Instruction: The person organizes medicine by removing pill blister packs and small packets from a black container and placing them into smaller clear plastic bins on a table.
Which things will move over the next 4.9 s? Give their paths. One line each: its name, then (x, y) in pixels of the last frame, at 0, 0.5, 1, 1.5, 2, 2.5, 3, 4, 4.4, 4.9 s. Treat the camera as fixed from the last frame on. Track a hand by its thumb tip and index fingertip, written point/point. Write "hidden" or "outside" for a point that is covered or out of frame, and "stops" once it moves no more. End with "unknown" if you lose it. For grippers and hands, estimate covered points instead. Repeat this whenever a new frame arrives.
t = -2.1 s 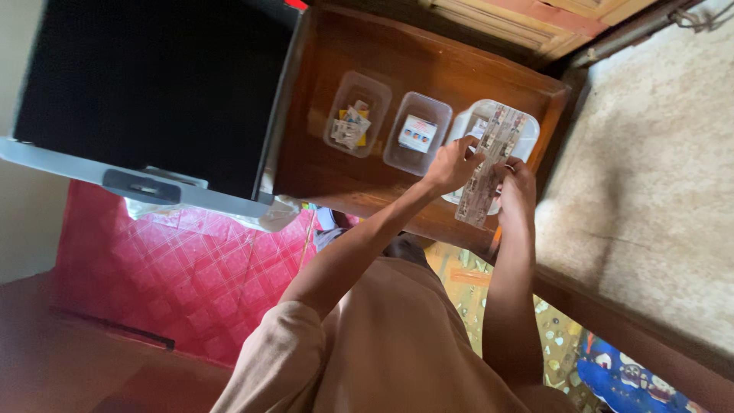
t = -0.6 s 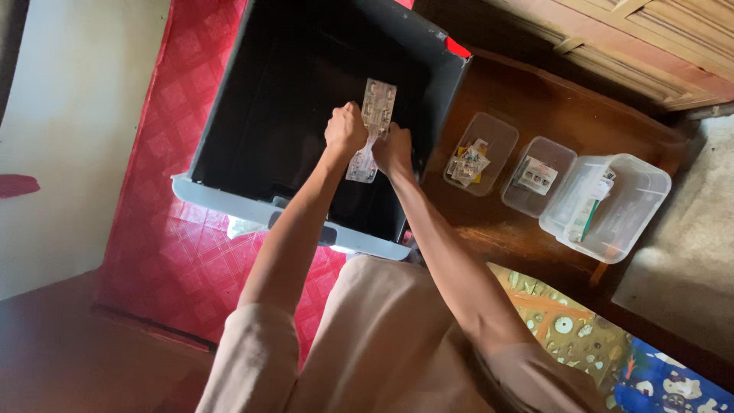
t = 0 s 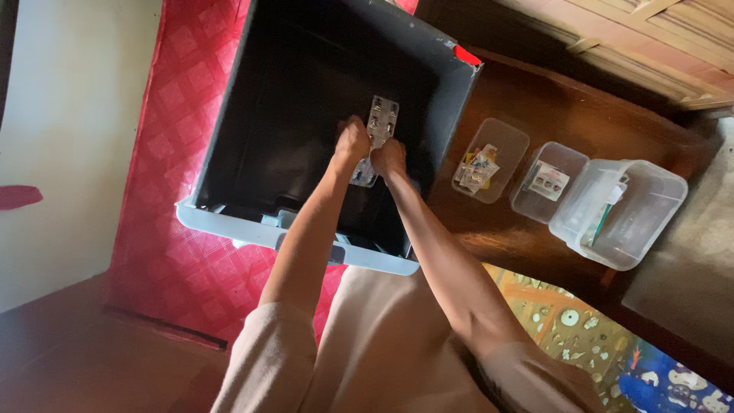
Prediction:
small silver blister pack with dark pills: (548, 181) (548, 181) (548, 181) (548, 181) (548, 181) (548, 181) (548, 181) (548, 181) (548, 181) (562, 161)
left hand: (370, 125)/(358, 112) (383, 131)/(369, 121) (378, 138)/(374, 135) (386, 136)/(384, 130) (386, 116)/(382, 123) (528, 122)/(525, 112) (565, 173)/(565, 163) (569, 165)/(579, 147) (570, 161)/(580, 145) (597, 164)/(600, 153)
right hand: (376, 145)/(382, 150) (373, 148)/(380, 151) (373, 148)/(380, 145) (377, 150)/(380, 143) (388, 150)/(400, 127) (526, 154)/(523, 146) (585, 175)/(589, 167) (592, 168)/(589, 147) (597, 160)/(596, 146) (610, 164)/(615, 153)

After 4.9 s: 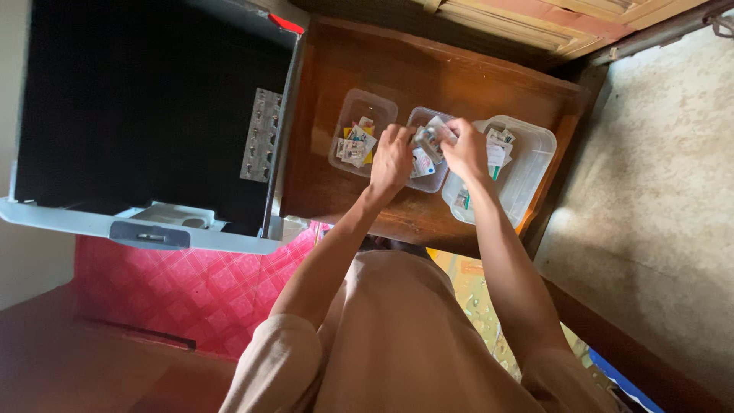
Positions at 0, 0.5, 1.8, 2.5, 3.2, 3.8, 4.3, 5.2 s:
white-backed blister pack with blue dot: (422, 164) (420, 174) (212, 120) (240, 131) (252, 143) (255, 155) stops
small silver blister pack with dark pills: (432, 139) (415, 160) stops
left hand: (412, 141)/(412, 129) (416, 154)/(416, 149) (179, 130)/(170, 113) (217, 122)/(202, 127) (227, 132)/(216, 137) (216, 132)/(219, 132) (286, 126)/(297, 123) (359, 166)/(356, 161)
right hand: (444, 139)/(447, 127) (466, 131)/(452, 141) (205, 127)/(212, 106) (240, 142)/(242, 127) (241, 144)/(252, 136) (232, 151)/(239, 135) (323, 141)/(324, 130) (381, 181)/(390, 186)

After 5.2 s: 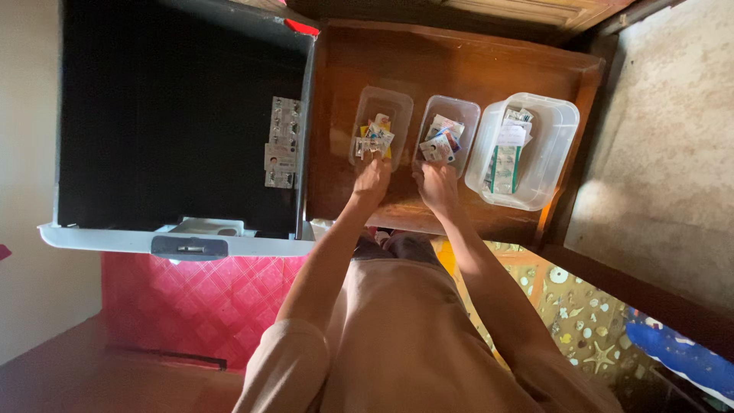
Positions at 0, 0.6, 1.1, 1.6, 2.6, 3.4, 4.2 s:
small silver blister pack with dark pills: (437, 148) (437, 148) (432, 149) (432, 150) (384, 133) (253, 143) (262, 156)
left hand: (385, 162)/(380, 159) (393, 162)/(391, 156) (429, 157)/(427, 156) (427, 162)/(428, 158) (361, 128)/(356, 117) (220, 138)/(221, 137) (251, 153)/(248, 154)
right hand: (413, 172)/(422, 176) (433, 166)/(429, 168) (431, 163)/(448, 138) (437, 152)/(445, 143) (383, 129)/(383, 122) (257, 127)/(254, 141) (262, 162)/(263, 159)

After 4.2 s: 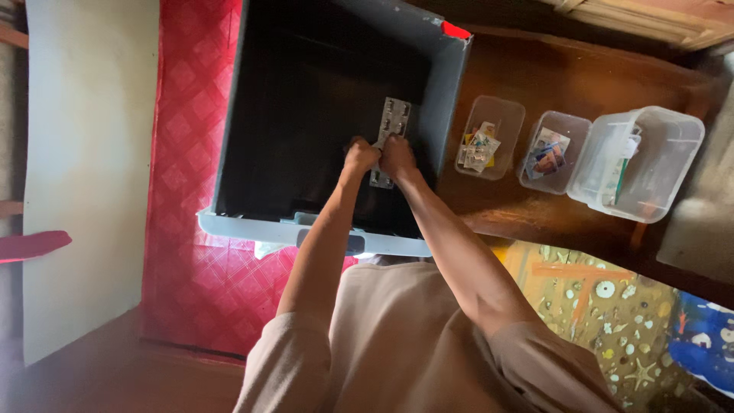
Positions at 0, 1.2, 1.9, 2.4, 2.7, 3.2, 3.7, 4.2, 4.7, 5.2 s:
small silver blister piece: hidden hidden (483, 137) (483, 139) (490, 134) (525, 123) (530, 125) (406, 130) (377, 149) (376, 154)
left hand: (378, 146)/(373, 147) (505, 116)/(507, 112) (472, 148)/(465, 138) (474, 147)/(467, 136) (478, 141)/(476, 128) (514, 127)/(513, 125) (512, 121)/(512, 116) (391, 132)/(396, 124) (369, 142)/(366, 142) (377, 142)/(364, 145)
right hand: (388, 155)/(388, 153) (519, 118)/(517, 117) (502, 143)/(501, 135) (498, 142)/(500, 137) (518, 130)/(507, 132) (541, 118)/(539, 114) (540, 125)/(536, 118) (418, 127)/(415, 121) (388, 154)/(390, 152) (382, 150)/(383, 150)

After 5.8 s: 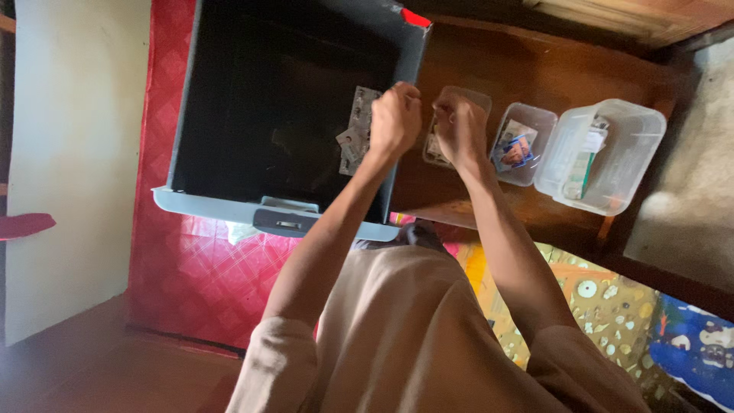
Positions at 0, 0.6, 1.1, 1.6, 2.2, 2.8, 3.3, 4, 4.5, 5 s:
small clear blister piece: hidden (449, 126) (448, 124) (445, 124) (469, 117) (394, 98) (318, 119) (324, 131) hidden hidden
left hand: (407, 97)/(414, 97) (439, 135)/(440, 134) (440, 137)/(433, 131) (440, 139)/(429, 124) (460, 121)/(458, 117) (381, 86)/(380, 81) (302, 114)/(307, 110) (323, 136)/(321, 133) stops
right hand: (445, 105)/(436, 109) (452, 145)/(455, 125) (452, 134)/(456, 109) (451, 130)/(457, 117) (483, 116)/(476, 102) (405, 86)/(396, 81) (328, 105)/(325, 100) (340, 139)/(339, 142) (330, 112)/(331, 117) (323, 118)/(326, 122)

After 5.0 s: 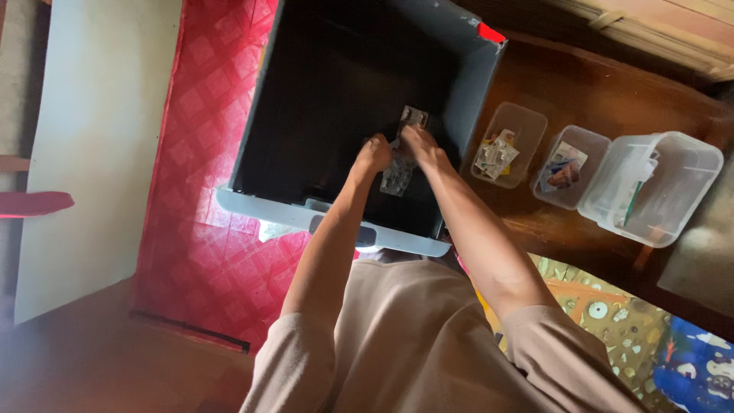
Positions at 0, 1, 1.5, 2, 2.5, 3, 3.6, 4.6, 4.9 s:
blue and orange medicine sachet: (560, 176) (560, 176) (560, 176) (560, 176) (560, 176) (560, 158) (543, 162) (582, 162) (591, 171)
left hand: (387, 149)/(382, 145) (397, 139)/(388, 136) (439, 119)/(442, 118) (578, 131)/(577, 128) (637, 156)/(632, 153) (588, 164)/(578, 169) (575, 174)/(572, 173) (615, 156)/(610, 145) (637, 159)/(623, 155)
right hand: (397, 129)/(396, 133) (415, 130)/(420, 147) (482, 131)/(469, 115) (601, 144)/(594, 138) (663, 162)/(657, 155) (623, 158)/(611, 159) (598, 157)/(591, 160) (645, 155)/(641, 152) (647, 160)/(645, 151)

